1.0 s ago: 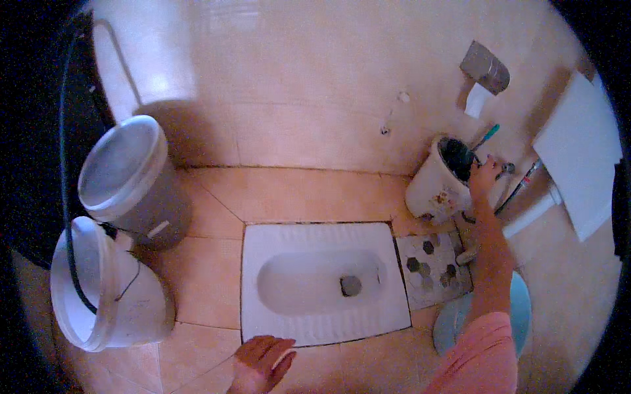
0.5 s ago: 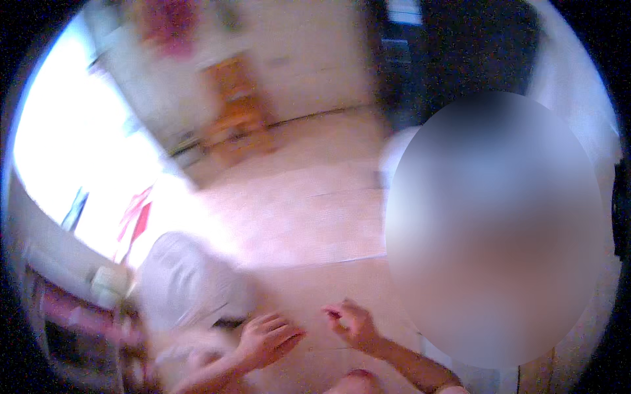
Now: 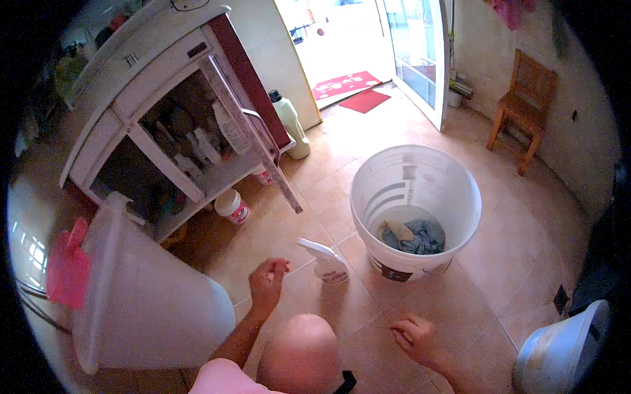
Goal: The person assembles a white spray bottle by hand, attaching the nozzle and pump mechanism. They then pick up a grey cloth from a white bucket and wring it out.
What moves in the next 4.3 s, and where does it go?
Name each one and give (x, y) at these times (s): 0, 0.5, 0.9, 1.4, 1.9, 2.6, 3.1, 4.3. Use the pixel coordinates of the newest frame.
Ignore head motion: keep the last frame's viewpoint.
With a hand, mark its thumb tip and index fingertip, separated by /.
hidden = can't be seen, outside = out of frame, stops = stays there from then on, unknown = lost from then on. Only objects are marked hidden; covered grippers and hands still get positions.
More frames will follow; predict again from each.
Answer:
grey cloth: (418, 237) (418, 237) (418, 237) (429, 258) (416, 248) (442, 237) (404, 222) (403, 229)
white bucket with dark label: (414, 212) (418, 211) (424, 239) (429, 245) stops
left hand: (292, 270)/(285, 261) (323, 278)/(296, 263) (361, 279)/(364, 261) (412, 287)/(420, 255) (409, 282)/(404, 218) (441, 258)/(449, 217) (392, 197)/(423, 206) (433, 207)/(415, 207)
right hand: (396, 334)/(397, 326) (390, 261)/(398, 257) (420, 305)/(424, 299) (426, 276)/(428, 265) (420, 244)/(424, 227) (467, 219)/(431, 211) (414, 213)/(430, 208) (375, 256)/(382, 251)

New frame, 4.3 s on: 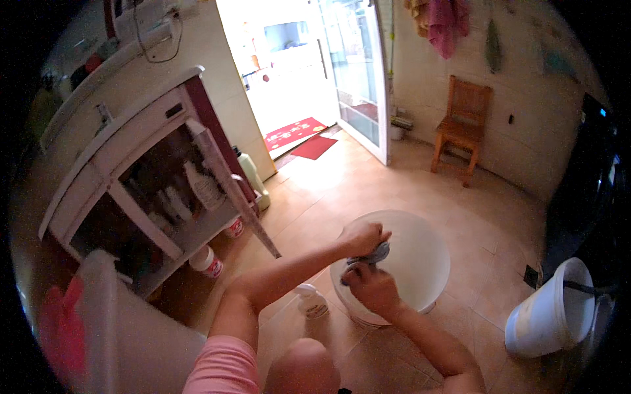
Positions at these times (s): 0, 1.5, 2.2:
white spray bottle: (312, 300) (303, 303) (236, 238)
grey cloth: (369, 257) (365, 280) (350, 284)
left hand: (390, 234)/(374, 237) (313, 294)/(300, 286) (247, 204)/(242, 200)
right hand: (350, 284)/(355, 278) (352, 288)/(368, 263) (340, 289)/(351, 267)

